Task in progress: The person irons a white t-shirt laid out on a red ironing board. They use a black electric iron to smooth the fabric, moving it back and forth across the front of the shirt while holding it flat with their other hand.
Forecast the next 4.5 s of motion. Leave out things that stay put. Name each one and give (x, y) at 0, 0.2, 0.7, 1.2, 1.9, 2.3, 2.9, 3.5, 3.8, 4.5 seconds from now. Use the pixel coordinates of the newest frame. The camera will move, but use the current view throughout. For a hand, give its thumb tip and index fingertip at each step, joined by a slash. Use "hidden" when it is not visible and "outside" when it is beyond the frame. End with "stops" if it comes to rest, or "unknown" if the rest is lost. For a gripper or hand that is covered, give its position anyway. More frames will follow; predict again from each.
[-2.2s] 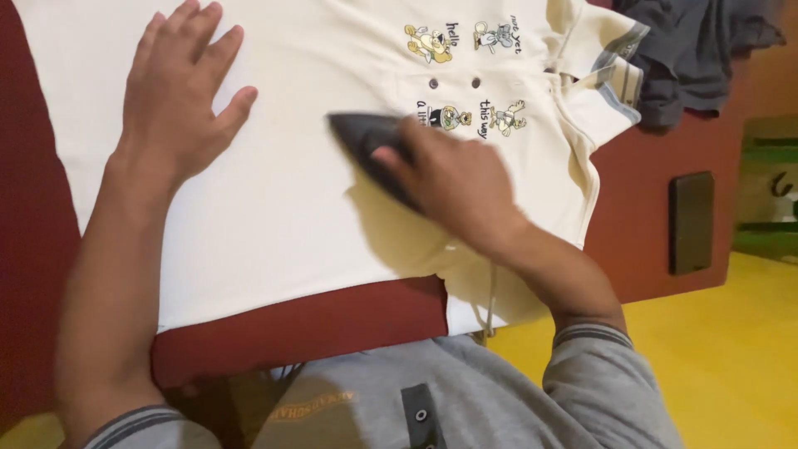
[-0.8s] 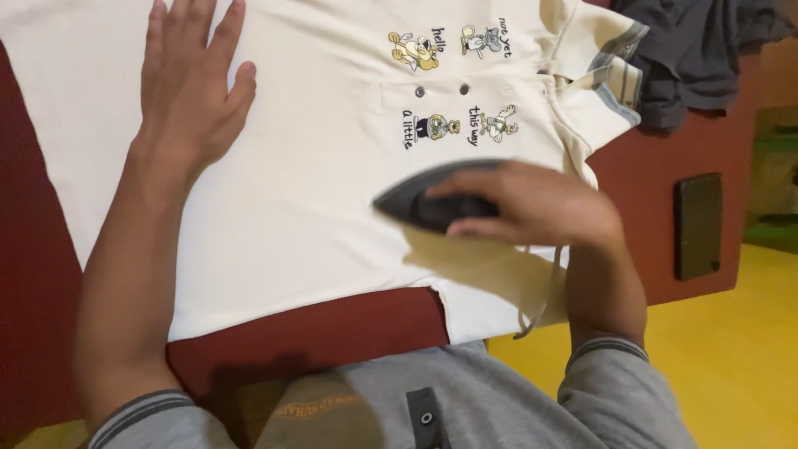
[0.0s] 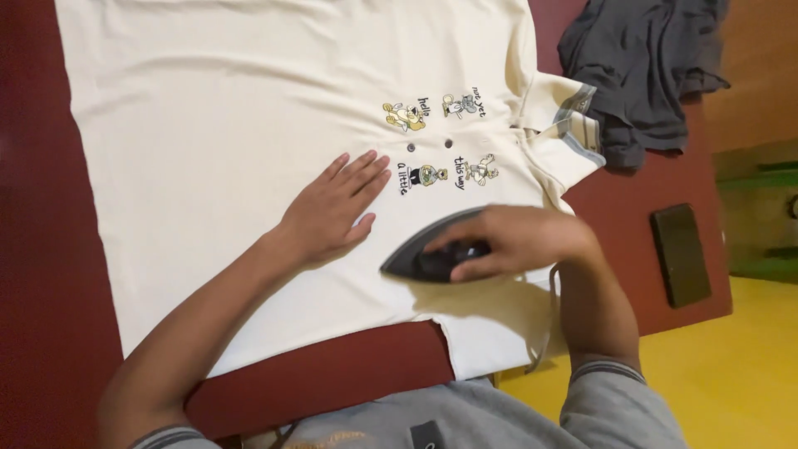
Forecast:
black electric iron: (451, 247) (465, 207) (468, 216) (454, 248) (465, 235) (463, 239) (489, 237) (509, 235) (487, 237) (428, 215)
left hand: (372, 218)/(386, 170) (368, 205)/(380, 157) (273, 139)/(258, 92) (182, 110)/(148, 65) (368, 223)/(368, 159) (361, 210)/(359, 146) (220, 185)/(179, 132) (196, 178)/(147, 129) (200, 176)/(153, 127) (181, 185)/(139, 147)
right hand: (453, 277)/(427, 247) (451, 222)/(437, 195) (455, 226)/(437, 202) (456, 278)/(430, 252) (468, 254)/(445, 228) (466, 255)/(443, 228) (495, 246)/(470, 219) (517, 243)/(497, 217) (487, 234)/(469, 207) (417, 204)/(426, 176)

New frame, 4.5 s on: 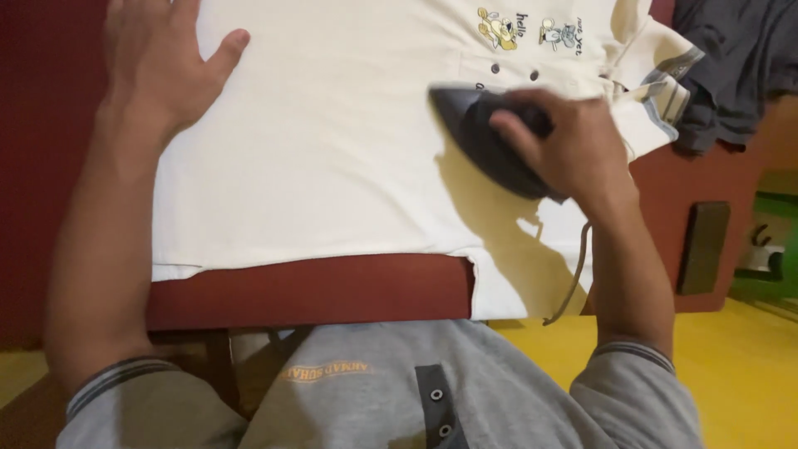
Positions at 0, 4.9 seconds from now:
black electric iron: (501, 141) (390, 150)
right hand: (495, 126)/(510, 97) (398, 145)/(384, 103)

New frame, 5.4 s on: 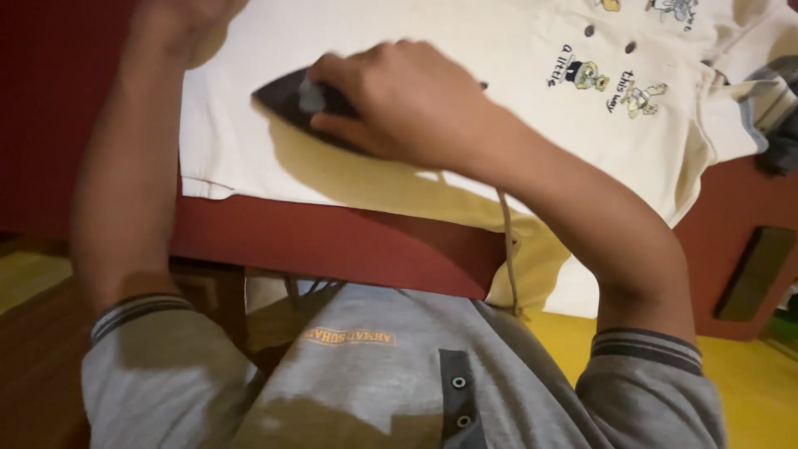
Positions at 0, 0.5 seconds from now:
black electric iron: (343, 110) (305, 140)
right hand: (320, 106)/(327, 67) (258, 162)/(266, 128)

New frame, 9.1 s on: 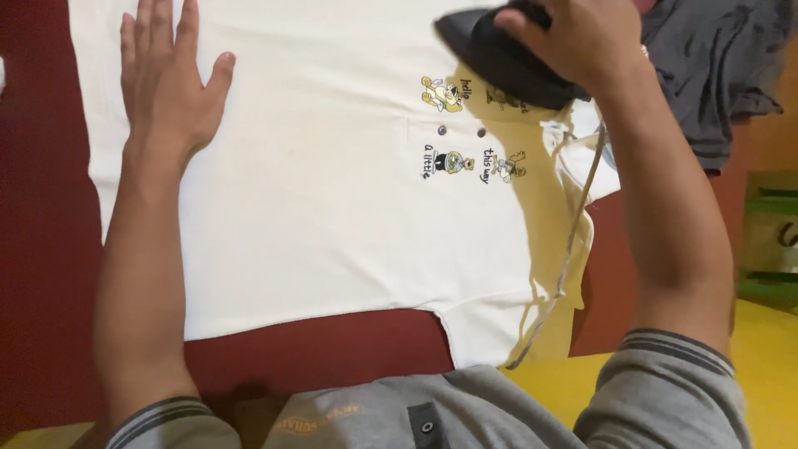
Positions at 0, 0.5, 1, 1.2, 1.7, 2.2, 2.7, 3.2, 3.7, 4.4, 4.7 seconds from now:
black electric iron: hidden hidden hidden (346, 60) (314, 54) (305, 58) (299, 85) (307, 55) (307, 58) (315, 57) (298, 52)
left hand: (230, 55)/outside (228, 51)/outside (222, 45)/outside (220, 37)/outside (195, 20)/outside (193, 21)/outside (184, 13)/outside (193, 23)/outside (190, 20)/outside (189, 31)/outside (193, 27)/outside

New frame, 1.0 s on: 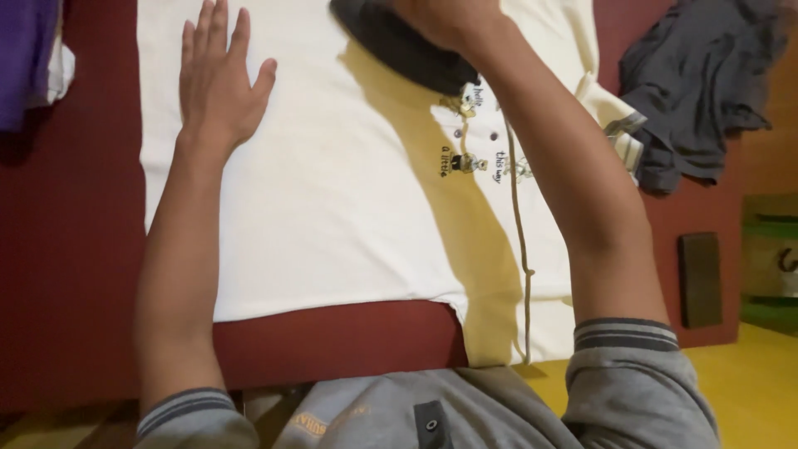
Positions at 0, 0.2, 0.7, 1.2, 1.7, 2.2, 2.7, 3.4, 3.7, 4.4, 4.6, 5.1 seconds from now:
black electric iron: hidden (381, 73) (353, 68) (345, 71) (338, 94) (347, 69) (346, 72) (353, 71) (339, 66) (338, 77) (347, 70) (345, 88)
left hand: (273, 59)/(242, 6) (272, 52)/(248, 0) (253, 38)/(250, 0) (250, 39)/(251, 9) (243, 32)/(248, 0) (248, 41)/(253, 11) (246, 38)/(253, 8) (246, 47)/(253, 10) (250, 44)/(255, 7) (243, 38)/(251, 2) (245, 45)/(256, 10) (250, 48)/(259, 13)

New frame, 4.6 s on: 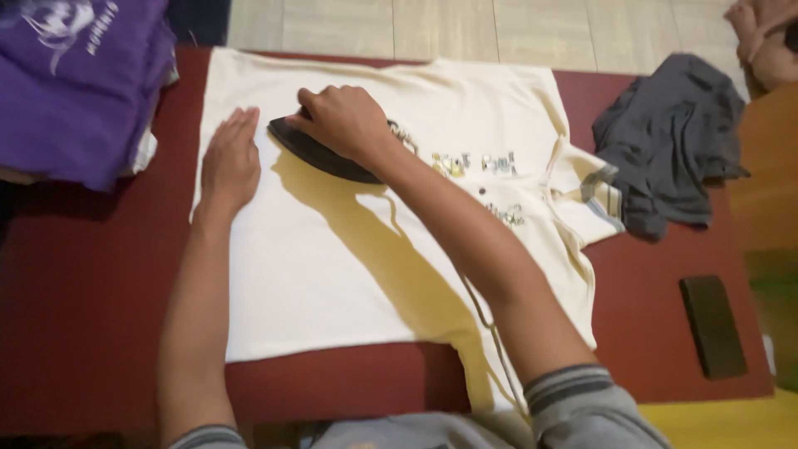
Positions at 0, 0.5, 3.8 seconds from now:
black electric iron: (327, 147) (326, 162) (476, 146)
left hand: (244, 135)/(253, 108) (247, 137)/(255, 110) (256, 149)/(246, 136)
right hand: (286, 119)/(311, 113) (289, 133)/(313, 120) (476, 128)/(485, 126)

